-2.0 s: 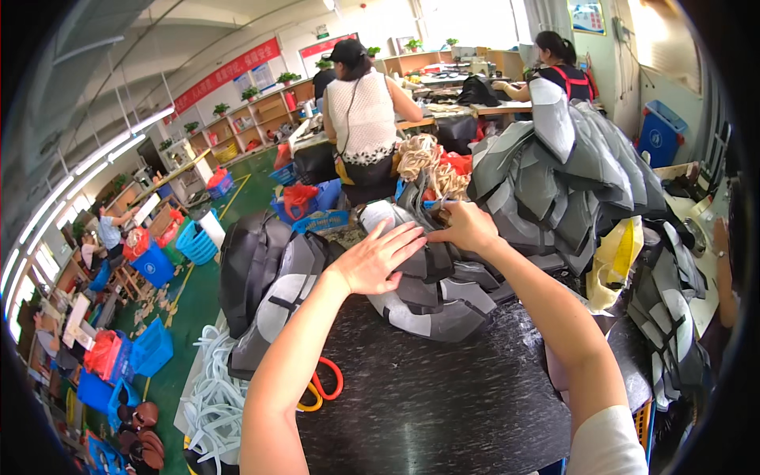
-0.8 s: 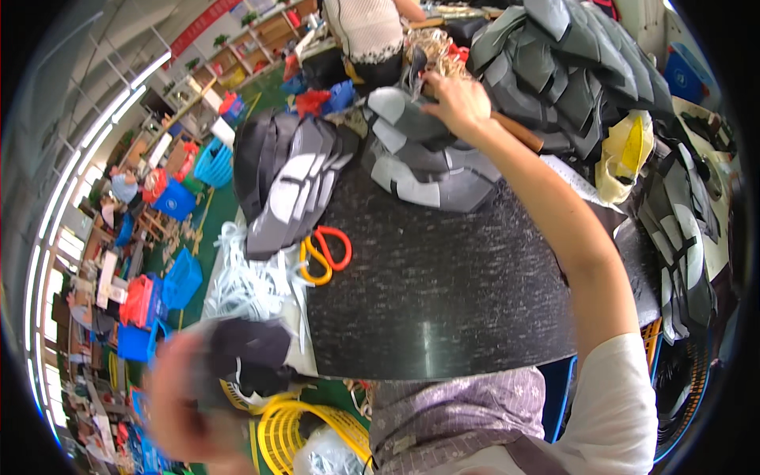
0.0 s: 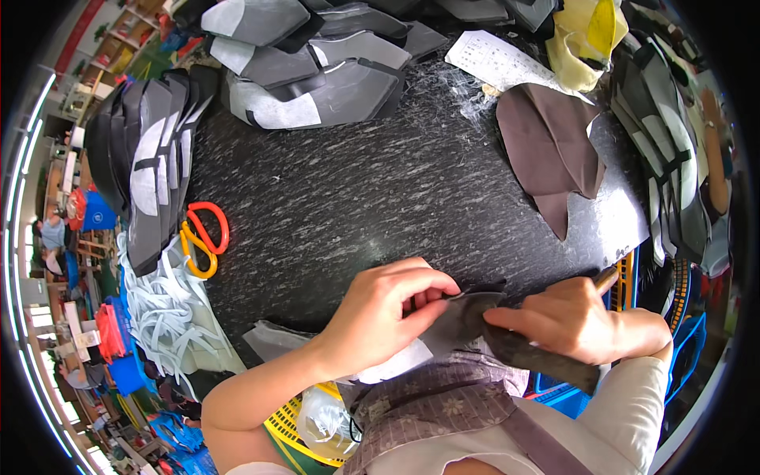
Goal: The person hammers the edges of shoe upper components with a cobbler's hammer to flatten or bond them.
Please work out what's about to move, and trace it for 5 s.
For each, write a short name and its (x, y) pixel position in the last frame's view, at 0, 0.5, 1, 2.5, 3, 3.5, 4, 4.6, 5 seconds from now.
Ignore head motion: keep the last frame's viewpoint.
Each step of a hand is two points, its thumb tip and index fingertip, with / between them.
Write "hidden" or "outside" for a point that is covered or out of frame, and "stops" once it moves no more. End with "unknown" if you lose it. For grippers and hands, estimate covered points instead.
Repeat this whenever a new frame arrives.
cobbler's hammer with wooden handle: (540, 344) (522, 298) (514, 321) (510, 304) (492, 314) (524, 273) (479, 295) (442, 313) (415, 332)
grey shoe upper with white patch: (386, 344) (394, 357) (408, 391) (398, 339) (395, 337) (423, 314) (416, 320) (400, 337) (395, 341)
left hand: (440, 308)/(453, 291) (437, 357)/(454, 340) (443, 389)/(473, 379) (408, 315)/(414, 291) (395, 321)/(401, 312) (396, 304)/(400, 287) (400, 317)/(406, 295) (376, 340)/(365, 321) (356, 354)/(357, 338)
right hand: (521, 344)/(494, 309) (486, 348)/(458, 302) (491, 391)/(463, 365) (488, 298)/(470, 272) (456, 301)/(430, 281) (494, 286)/(471, 239) (460, 292)/(427, 272) (421, 314)/(405, 298) (395, 321)/(385, 310)

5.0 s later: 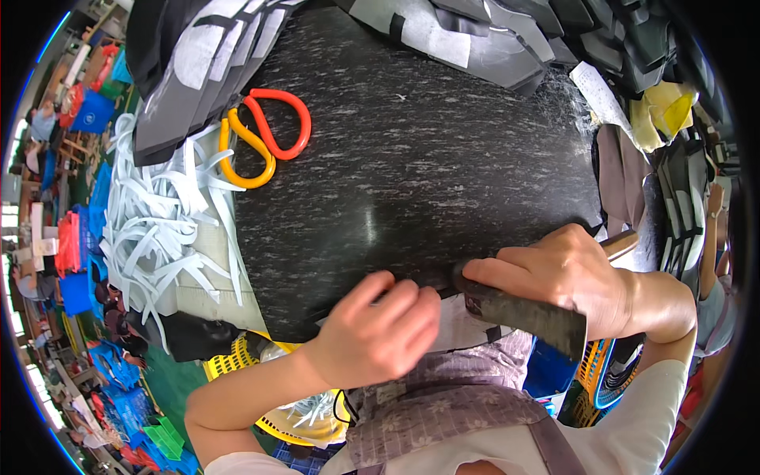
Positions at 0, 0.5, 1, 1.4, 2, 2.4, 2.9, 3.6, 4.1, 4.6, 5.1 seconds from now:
cobbler's hammer with wooden handle: (528, 306) (498, 316) (477, 318) (460, 319) (424, 308) (638, 116) outside outside (444, 192) (511, 40) (585, 313)
grey shoe upper with white patch: (457, 318) (439, 330) (424, 333) (425, 335) (453, 308) (243, 1) (201, 38) stops
grey shoe upper with white patch: hidden hidden hidden hidden hidden outside outside (413, 319) (297, 435) (428, 331) (445, 306)
grey shoe upper with white patch and black tab: hidden hidden hidden hidden hidden hidden hidden (417, 356) (392, 266) (443, 102) (446, 103)
left hand: (417, 327)/(431, 307) (374, 323)/(394, 303) (360, 320)/(359, 297) (353, 334)/(360, 308) (460, 369)/(482, 347) (227, 55)/outside outside (373, 294)/(402, 240) (117, 266)/(83, 191) (361, 372)/(335, 307) (491, 299)/(503, 240)
right hand: (503, 293)/(501, 279) (471, 308)/(465, 296) (445, 312)/(425, 292) (431, 327)/(392, 291) (378, 329)/(371, 311) (598, 112)/(601, 85) outside outside (421, 285)/(389, 204) (488, 86)/(486, 33) (564, 317)/(546, 287)

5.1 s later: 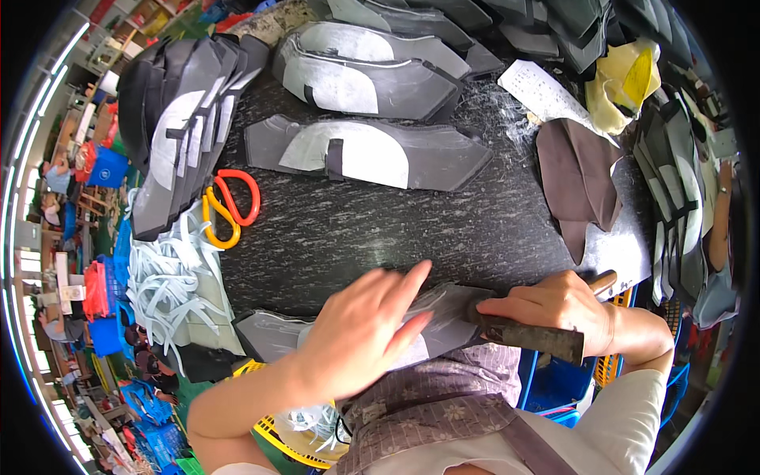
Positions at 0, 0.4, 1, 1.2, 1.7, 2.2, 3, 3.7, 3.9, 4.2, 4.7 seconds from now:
cobbler's hammer with wooden handle: (534, 330) (523, 342) (520, 318) (520, 318) (505, 339) (485, 335) (532, 309) (517, 275) (473, 304) (490, 247) (483, 265)
grey shoe upper with white patch: (374, 332) (383, 346) (383, 343) (383, 345) (372, 347) (377, 353) (414, 326) (403, 343) (397, 339) (391, 322) (384, 325)
left hand: (428, 323)/(431, 269) (432, 305)/(448, 283) (424, 322)/(444, 303) (418, 319)/(436, 296) (406, 336)/(416, 312) (392, 338)/(398, 326) (416, 311)/(417, 296) (424, 363)/(433, 362) (410, 378)/(424, 369) (399, 370)/(412, 368) (419, 352)/(431, 338)
right hand: (510, 336)/(483, 309) (504, 335)/(478, 302) (490, 322)/(476, 274) (485, 322)/(470, 279) (480, 324)/(456, 288) (457, 330)/(428, 299) (499, 309)/(479, 265) (472, 294)/(466, 266) (437, 355)/(430, 309) (451, 301)/(437, 253) (442, 315)/(427, 267)

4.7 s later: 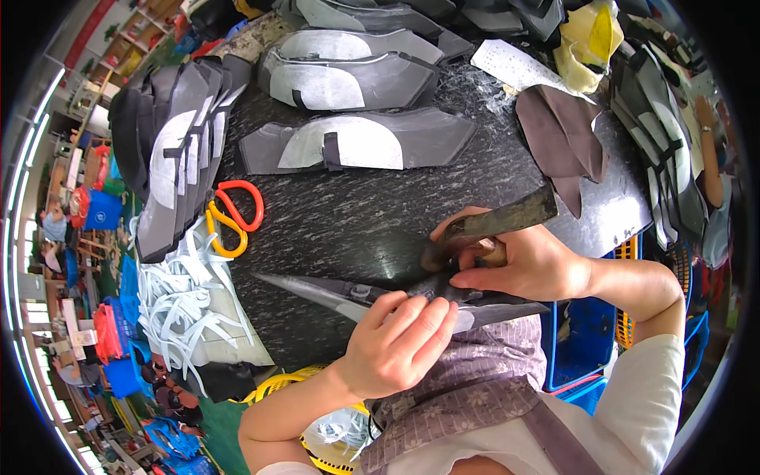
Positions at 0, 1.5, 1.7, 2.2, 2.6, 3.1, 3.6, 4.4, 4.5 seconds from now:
cobbler's hammer with wooden handle: (489, 229) (531, 275) (521, 282) (506, 292) (470, 298) (450, 312) (414, 306) (384, 308) (379, 315)
grey shoe upper with white patch: (404, 303) (430, 310) (424, 313) (424, 316) (420, 318) (410, 327) (405, 334) (384, 328) (383, 333)
left hand: (442, 326)/(451, 308) (427, 299)/(435, 276) (419, 309)/(426, 279) (403, 316)/(402, 286) (397, 317)/(400, 295) (367, 323)/(366, 308) (339, 336)/(346, 318) (321, 329)/(311, 309) (321, 330)/(314, 314)
right hand: (458, 285)/(436, 240) (495, 283)/(465, 245) (489, 291)/(455, 253) (480, 298)/(442, 258) (445, 294)/(413, 270) (425, 303)/(409, 291) (398, 306)/(367, 293) (360, 323)/(333, 296) (360, 328)/(330, 300)

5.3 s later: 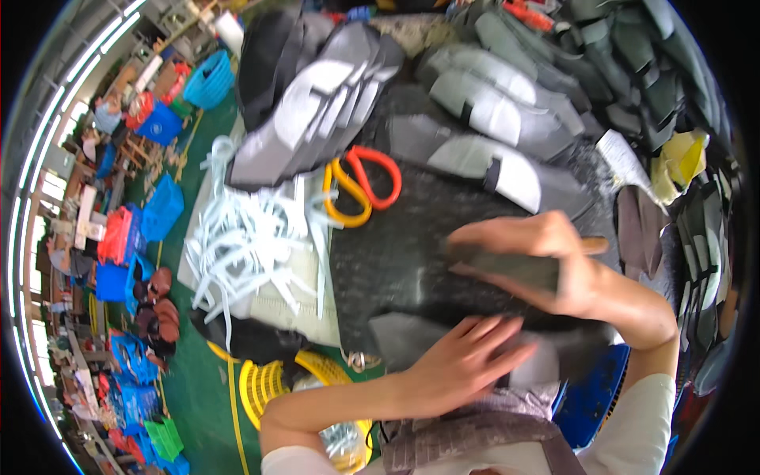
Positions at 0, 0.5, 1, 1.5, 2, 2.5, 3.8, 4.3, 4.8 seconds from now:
cobbler's hammer with wooden handle: (517, 264) (651, 265) (638, 328) (603, 354) (608, 324) (598, 327) (605, 326) (587, 336) (568, 339)
grey shoe upper with white patch: (493, 350) (312, 101) stops
grey shoe upper with white patch and black tab: (489, 169) (489, 169) (477, 328) (496, 339) (498, 341) (495, 345) (503, 344) (501, 348) (489, 353)
left hand: (483, 385)/(532, 344) (469, 198)/(502, 142) (471, 365)/(514, 330) (534, 311)/(549, 300) (521, 323)/(536, 303) (513, 322)/(528, 310) (515, 332)/(525, 315) (493, 342)/(506, 325) (474, 354)/(486, 334)
right hand: (484, 264)/(467, 244) (629, 258)/(636, 238) (606, 331)/(608, 301) (584, 352)/(575, 323) (584, 322)/(579, 293) (578, 319)/(573, 295) (581, 329)/(577, 295) (570, 331)/(553, 299) (542, 335)/(530, 304)

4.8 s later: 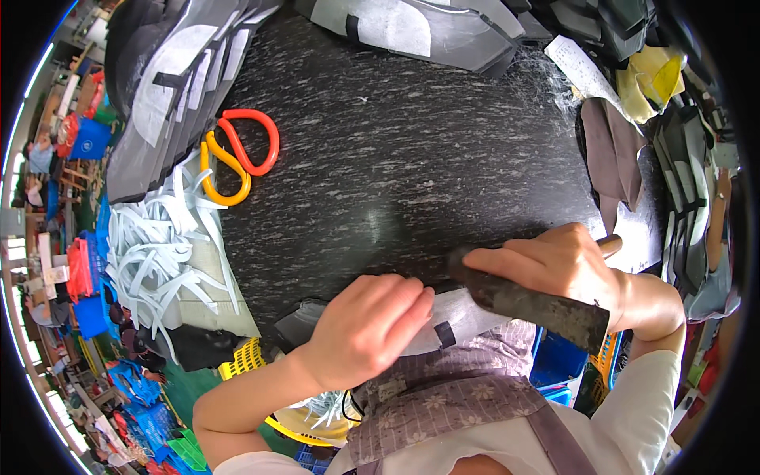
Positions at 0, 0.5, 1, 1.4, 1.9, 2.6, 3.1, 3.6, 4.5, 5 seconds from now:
cobbler's hammer with wooden handle: (534, 303) (493, 320) (437, 351) (448, 317) (448, 319) (408, 332) (449, 343) (556, 230) (467, 31) (516, 123)
grey shoe upper with white patch and black tab: (437, 318) (419, 331) (377, 353) (386, 342) (396, 334) (388, 345) (400, 337) (462, 299) (134, 66) (134, 66)
grey shoe upper with white patch: (410, 28) (410, 28) (410, 28) (410, 28) (410, 28) (410, 28) (410, 28) (410, 28) (395, 31) (406, 293)
left hand: (418, 321)/(426, 299) (394, 339)/(402, 315) (349, 340)/(347, 322) (354, 334)/(368, 317) (347, 324)/(343, 306) (333, 338)/(336, 323) (340, 339)/(347, 333) (458, 327)/(484, 283) (347, 43)/(342, 5) (442, 283)/(437, 238)
right hand: (498, 298)/(475, 260) (448, 310)/(424, 276) (414, 331)/(411, 320) (401, 315)/(384, 279) (398, 323)/(383, 285) (380, 319)/(365, 297) (427, 353)/(434, 324) (529, 222)/(529, 192) (429, 25)/(444, 18) (478, 123)/(462, 81)

